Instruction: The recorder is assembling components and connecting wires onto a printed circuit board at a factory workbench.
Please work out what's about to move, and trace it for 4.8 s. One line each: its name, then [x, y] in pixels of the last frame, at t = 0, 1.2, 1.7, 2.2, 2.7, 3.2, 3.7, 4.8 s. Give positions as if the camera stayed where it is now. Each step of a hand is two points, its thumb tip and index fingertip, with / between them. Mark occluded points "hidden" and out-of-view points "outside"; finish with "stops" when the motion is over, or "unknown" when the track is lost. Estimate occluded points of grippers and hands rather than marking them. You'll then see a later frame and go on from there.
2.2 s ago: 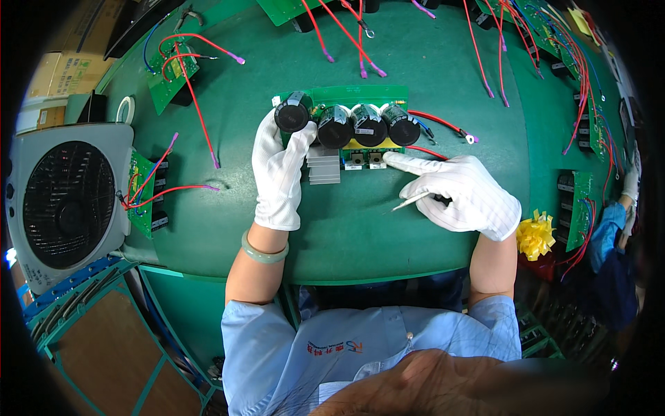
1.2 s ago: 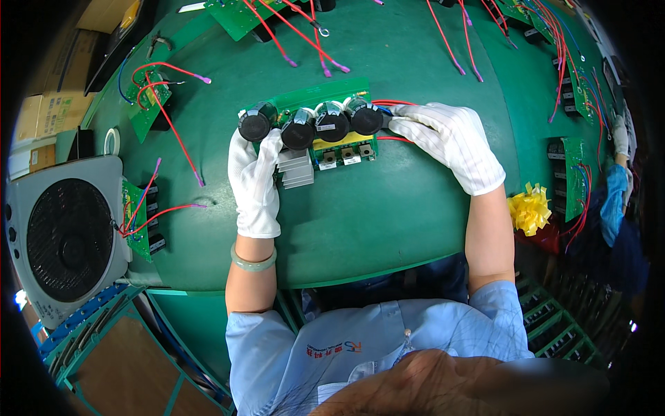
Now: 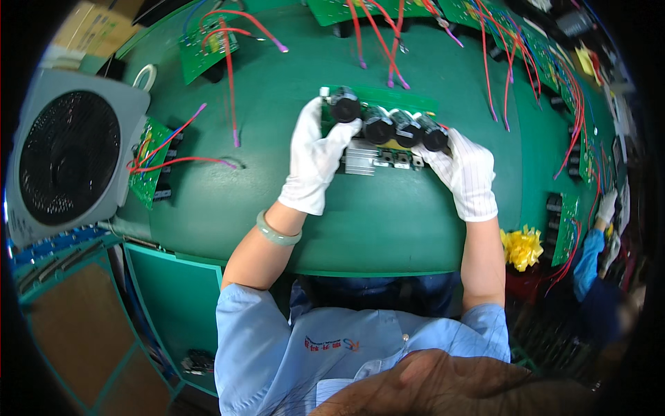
flat knife with white wrapped handle: hidden hidden [518, 173] [496, 114] [450, 121] [423, 155] [403, 160] [385, 162]
strip of yellow tape: [400, 147] [529, 242] hidden hidden hidden hidden hidden hidden
left hand: [356, 123]/[333, 96] [368, 122]/[347, 96] [366, 116]/[346, 94] [362, 116]/[340, 96] [355, 113]/[337, 100] [355, 113]/[334, 99] [350, 111]/[339, 103] [352, 113]/[343, 107]
right hand: [419, 150]/[446, 146] [538, 244]/[544, 263] [531, 169]/[529, 154] [471, 116]/[472, 109] [442, 131]/[437, 125] [432, 163]/[427, 155] [404, 182]/[407, 161] [398, 173]/[396, 161]

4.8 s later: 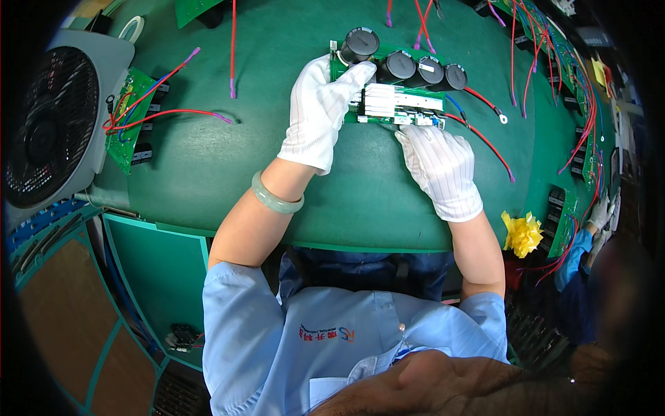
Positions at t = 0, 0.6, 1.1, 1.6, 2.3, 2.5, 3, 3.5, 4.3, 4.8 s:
flat knife with white wrapped handle: [397, 128] [399, 129] [403, 130] [413, 132] [404, 133] [401, 134] [398, 134] [397, 134] [406, 132] [484, 121]
left hand: [369, 70]/[356, 64] [372, 70]/[356, 59] [368, 64]/[348, 63] [372, 63]/[349, 65] [368, 58]/[348, 59] [366, 58]/[344, 61] [362, 63]/[341, 63] [364, 63]/[341, 61] [359, 59]/[342, 60] [346, 59]/[341, 55]
right hand: [410, 142]/[411, 129] [401, 139]/[408, 135] [403, 140]/[413, 134] [405, 143]/[425, 141] [399, 147]/[420, 137] [395, 147]/[417, 139] [390, 146]/[414, 143] [390, 146]/[412, 141] [400, 144]/[418, 133] [471, 116]/[468, 115]

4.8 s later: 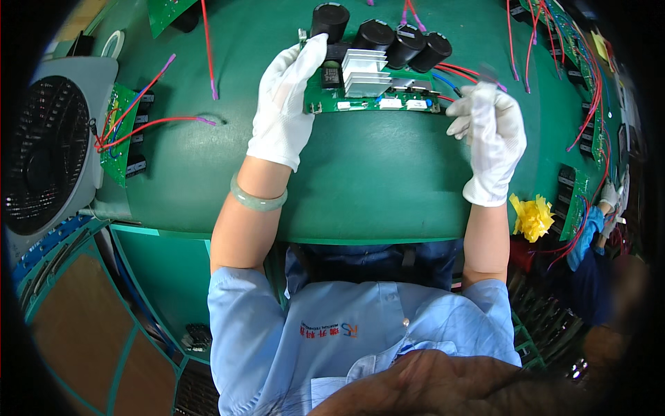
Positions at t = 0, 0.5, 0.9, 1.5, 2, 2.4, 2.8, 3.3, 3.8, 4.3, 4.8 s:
green circuit board with capacitors and wires: [374, 69] [370, 77] [369, 75] [375, 75] [372, 105] [414, 112] [386, 112] [396, 122] [393, 127] [392, 124] [393, 121]
flat knife with white wrapped handle: [484, 99] [471, 68] [468, 65] [488, 71] [452, 87] [498, 92] [460, 84] [480, 100] [472, 106] [466, 104] [476, 97]
left hand: [324, 45]/[322, 40] [317, 51]/[312, 41] [321, 52]/[311, 37] [327, 66]/[309, 32] [328, 81]/[321, 30] [307, 68]/[312, 45] [309, 61]/[306, 91] [316, 69]/[318, 91] [310, 81]/[321, 92] [293, 72]/[311, 89] [287, 68]/[306, 86]
right hand: [470, 94]/[466, 93] [459, 80]/[458, 65] [458, 76]/[454, 62] [470, 77]/[469, 56] [451, 126]/[438, 93] [483, 117]/[474, 77] [461, 91]/[451, 91] [460, 109]/[467, 124] [460, 116]/[458, 121] [461, 116]/[452, 117] [467, 110]/[456, 110]

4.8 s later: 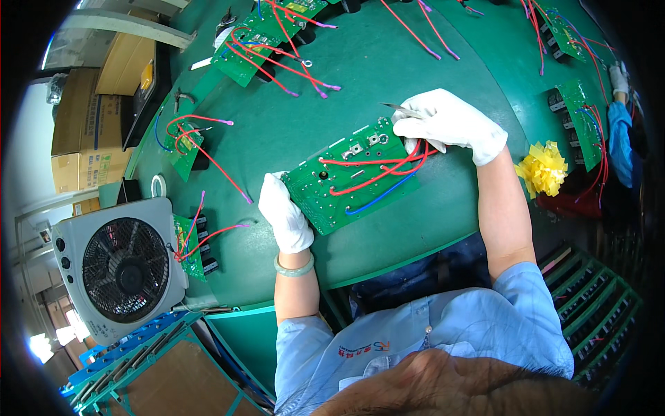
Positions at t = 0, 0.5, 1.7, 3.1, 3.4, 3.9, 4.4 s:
green circuit board with capacitors and wires: [349, 175] [350, 174] [343, 160] [579, 219] [631, 172] [598, 165] [407, 197]
flat knife with white wrapped handle: [403, 110] [402, 108] [395, 106] hidden hidden [640, 222] [468, 174]
left hand: [266, 179]/[287, 181] [266, 178]/[286, 182] [282, 147]/[290, 169] [276, 123]/[291, 122] [276, 125]/[290, 124] [307, 143]/[303, 129] [358, 200]/[364, 171]
right hand: [397, 129]/[399, 132] [396, 125]/[398, 128] [387, 117]/[392, 121] [591, 237]/[585, 240] [640, 197]/[639, 195] [626, 197]/[616, 191] [462, 172]/[446, 181]

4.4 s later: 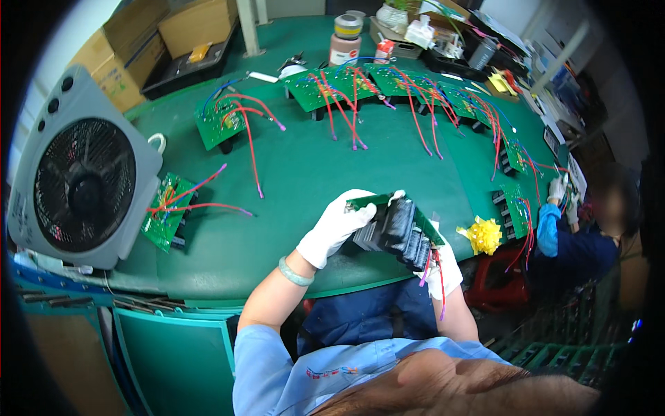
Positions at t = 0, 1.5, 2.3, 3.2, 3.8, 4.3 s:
green circuit board with capacitors and wires: [395, 227] [392, 235] [389, 231] [406, 230] [540, 199] [527, 200]
flat knife with white wrapped handle: [434, 224] [437, 259] [417, 247] [409, 238] hidden hidden
left hand: [374, 210]/[376, 198] [340, 177]/[356, 181] [340, 179]/[359, 187] [313, 166]/[327, 173] [314, 167]/[325, 173] [306, 171]/[319, 178]
right hand: [430, 223]/[419, 227] [425, 259]/[440, 255] [412, 256]/[427, 216] [418, 240]/[424, 239] [547, 200]/[546, 199] [533, 202]/[533, 207]

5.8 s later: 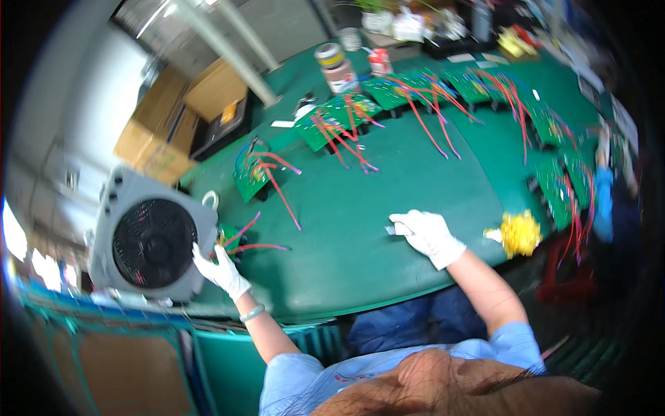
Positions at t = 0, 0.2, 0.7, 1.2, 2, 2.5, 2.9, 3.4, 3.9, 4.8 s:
green circuit board with capacitors and wires: [229, 241] [230, 240] [306, 248] [404, 235] [404, 239] [404, 238] [407, 239] [405, 239] [405, 239] [411, 242]
flat knife with white wrapped handle: [398, 230] [395, 219] [420, 187] [437, 184] [439, 265] [443, 262] [439, 255] hidden hidden [479, 227]
strip of yellow tape: [419, 236] [419, 236] [419, 236] [419, 236] [419, 236] [419, 236] [420, 237] [502, 187] hidden hidden
left hand: [218, 248]/[201, 245] [230, 241]/[221, 238] [289, 255]/[290, 247] [368, 227]/[373, 205] [390, 220]/[383, 207] [393, 219]/[383, 207] [394, 218]/[388, 209] [392, 221]/[384, 209] [384, 213]/[382, 208] [369, 208]/[380, 213]
right hand: [402, 226]/[396, 217] [399, 219]/[393, 210] [415, 191]/[413, 186] [426, 189]/[418, 187] [443, 276]/[453, 265] [445, 272]/[453, 262] [446, 260]/[445, 232] [519, 224]/[519, 200] [493, 255]/[506, 231] [462, 239]/[453, 232]

